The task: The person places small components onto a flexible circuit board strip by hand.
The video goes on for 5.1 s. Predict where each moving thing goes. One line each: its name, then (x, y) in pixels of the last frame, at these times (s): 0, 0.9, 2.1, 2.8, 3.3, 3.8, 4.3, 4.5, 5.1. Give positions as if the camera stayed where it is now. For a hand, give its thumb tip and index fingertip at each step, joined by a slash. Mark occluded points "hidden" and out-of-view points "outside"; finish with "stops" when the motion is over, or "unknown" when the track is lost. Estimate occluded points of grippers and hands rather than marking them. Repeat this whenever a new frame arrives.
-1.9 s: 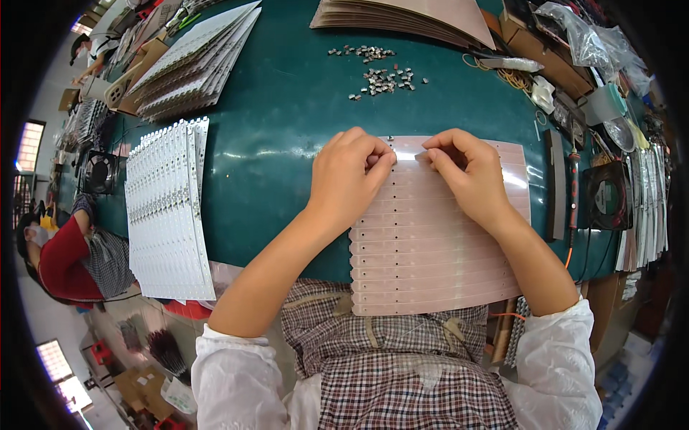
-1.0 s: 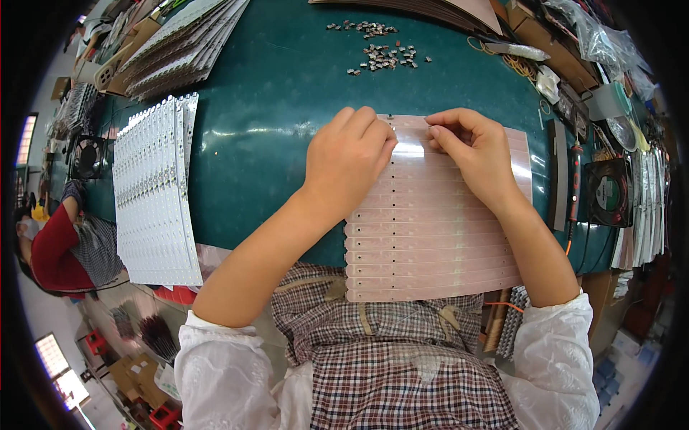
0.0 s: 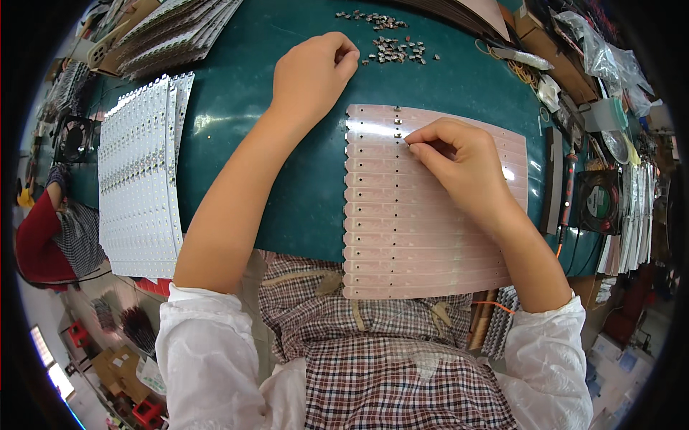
left hand: (356, 57)/(348, 52) (362, 134)/(358, 132) (393, 156)/(384, 150) (392, 164)/(387, 159) (361, 60)/(355, 55) (370, 98)/(364, 94) (387, 185)/(381, 177) stops
right hand: (415, 148)/(414, 142) (407, 145)/(409, 142) (453, 87)/(454, 82) (437, 57)/(438, 50) (425, 162)/(427, 162) (406, 174)/(410, 172) (402, 181)/(407, 175) (412, 175)/(409, 167) (422, 64)/(419, 55)

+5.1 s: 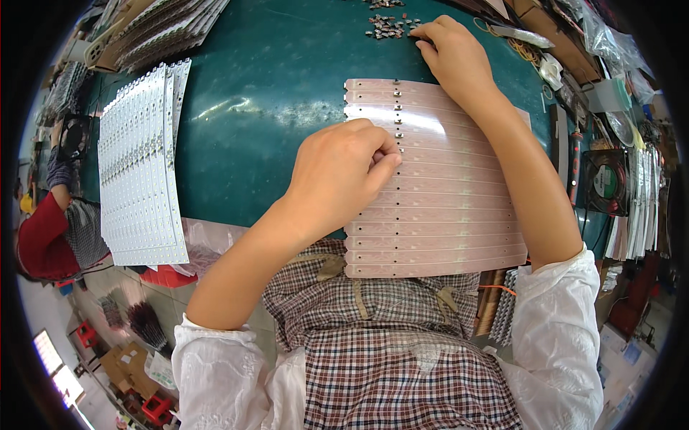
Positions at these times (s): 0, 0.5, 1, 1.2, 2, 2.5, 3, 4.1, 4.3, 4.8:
left hand: (392, 159)/(384, 154) (393, 161)/(386, 155) (390, 167)/(386, 161) (383, 115)/(377, 107) (368, 57)/(356, 54) (355, 130)/(348, 126) (363, 173)/(360, 167) (394, 195)/(392, 192) (385, 199)/(387, 195) (370, 58)/(359, 52)
right hand: (421, 41)/(417, 32) (432, 45)/(432, 37) (443, 45)/(442, 39) (453, 53)/(451, 43) (414, 176)/(416, 168) (412, 175)/(413, 172) (409, 181)/(413, 175) (447, 62)/(449, 60) (431, 42)/(432, 40) (452, 69)/(447, 56)

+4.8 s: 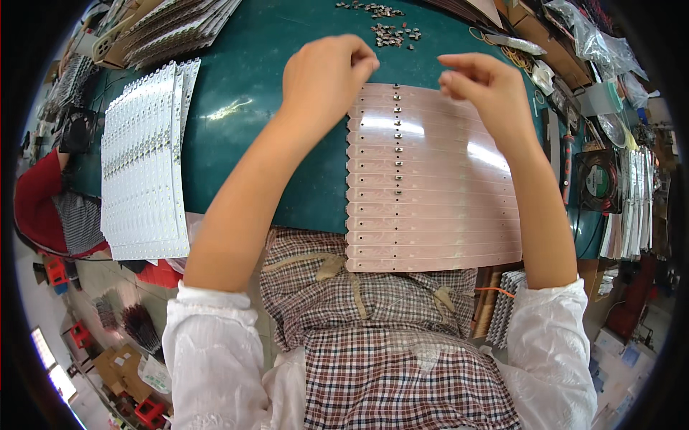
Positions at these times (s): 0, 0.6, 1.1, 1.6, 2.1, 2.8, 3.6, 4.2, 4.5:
left hand: (373, 64)/(363, 59) (375, 52)/(365, 46) (353, 114)/(352, 105) (361, 182)/(358, 177) (386, 215)/(382, 207) (387, 222)/(389, 219) (381, 44)/(375, 38) (374, 59)/(365, 62) (367, 125)/(357, 120)
right hand: (449, 75)/(445, 63) (412, 206)/(416, 203) (409, 202)/(415, 199) (408, 209)/(409, 204) (421, 162)/(422, 157) (428, 55)/(430, 49) (450, 152)/(447, 150) (408, 232)/(409, 228) (406, 229)/(408, 227)

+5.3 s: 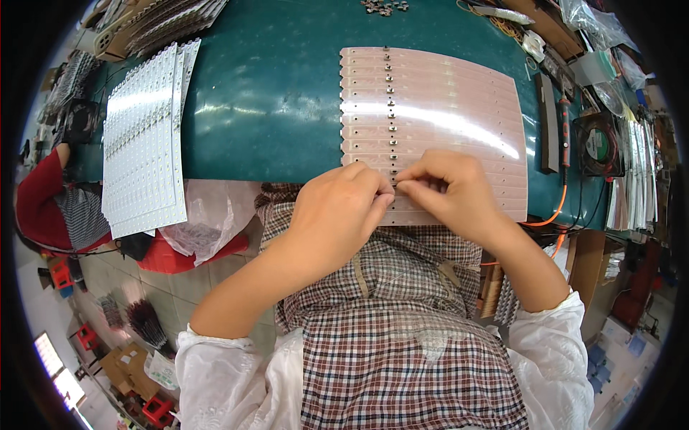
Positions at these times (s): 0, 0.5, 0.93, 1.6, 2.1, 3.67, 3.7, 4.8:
left hand: (387, 199)/(381, 192) (389, 196)/(380, 190) (386, 202)/(385, 198) (378, 177)/(369, 169) (361, 19)/(357, 16) (352, 233)/(354, 224) (353, 232)/(355, 223) (362, 254)/(363, 236)
right hand: (405, 186)/(407, 180) (434, 91)/(430, 87) (421, 28)/(422, 25) (400, 11)/(407, 12) (460, 62)/(452, 59) (401, 218)/(407, 216) (401, 218)/(407, 216) (530, 155)/(528, 151)

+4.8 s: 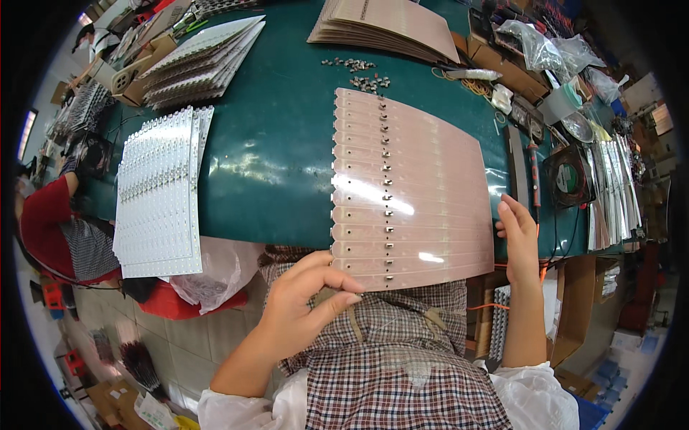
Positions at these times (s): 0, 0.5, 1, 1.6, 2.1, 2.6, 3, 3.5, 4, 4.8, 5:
pink and white circuit board sheet: (412, 193) (372, 123) (388, 19) (395, 19) (395, 28) stops
pink and white circuit board sheet: (156, 193) (156, 193) (156, 193) (156, 193) (173, 200) (189, 184) (305, 79) (483, 113) (403, 205) (396, 206) (396, 206)
left hand: (355, 300)/(355, 286) (319, 271)/(315, 257) (198, 195)/(198, 193) (153, 186)/(150, 182) (130, 205)/(128, 205) (169, 210)/(157, 199) (177, 188)/(177, 184) (243, 94)/(243, 87) (292, 111)/(288, 111) (347, 132)/(344, 131) (346, 133)/(342, 133)
right hand: (501, 203)/(501, 199) (472, 122)/(474, 118) (446, 27)/(457, 34) (450, 30)/(468, 38) (235, 164)/(246, 144) (213, 184)/(243, 149) (385, 70)/(373, 63) (529, 195)/(527, 155) (439, 260)/(414, 230) (385, 96)/(386, 92) (383, 97)/(386, 94)

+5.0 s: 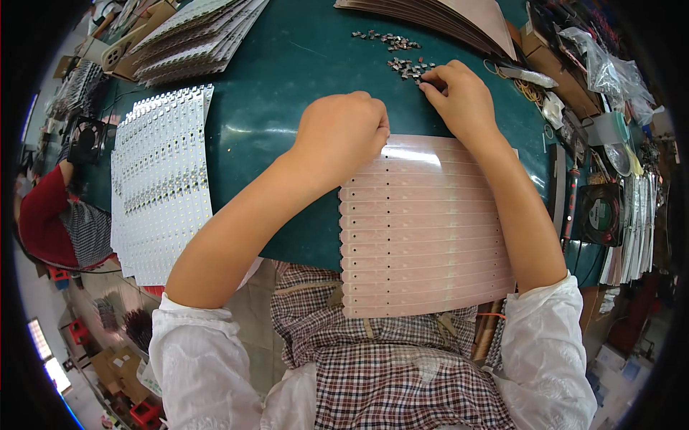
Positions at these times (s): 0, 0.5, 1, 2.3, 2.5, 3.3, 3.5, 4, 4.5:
left hand: (379, 129)/(373, 127) (377, 136)/(374, 132) (401, 77)/(396, 71) (365, 148)/(359, 146) (381, 158)/(375, 152) (380, 160)/(373, 158) (381, 165)/(375, 162) (387, 62)/(385, 56) (378, 81)/(372, 76)
right hand: (425, 86)/(428, 81) (423, 84)/(426, 78) (421, 137)/(418, 132) (392, 151)/(394, 145) (396, 151)/(396, 146) (427, 81)/(427, 75) (415, 76)/(419, 75) (410, 160)/(412, 159) (398, 169)/(402, 165)

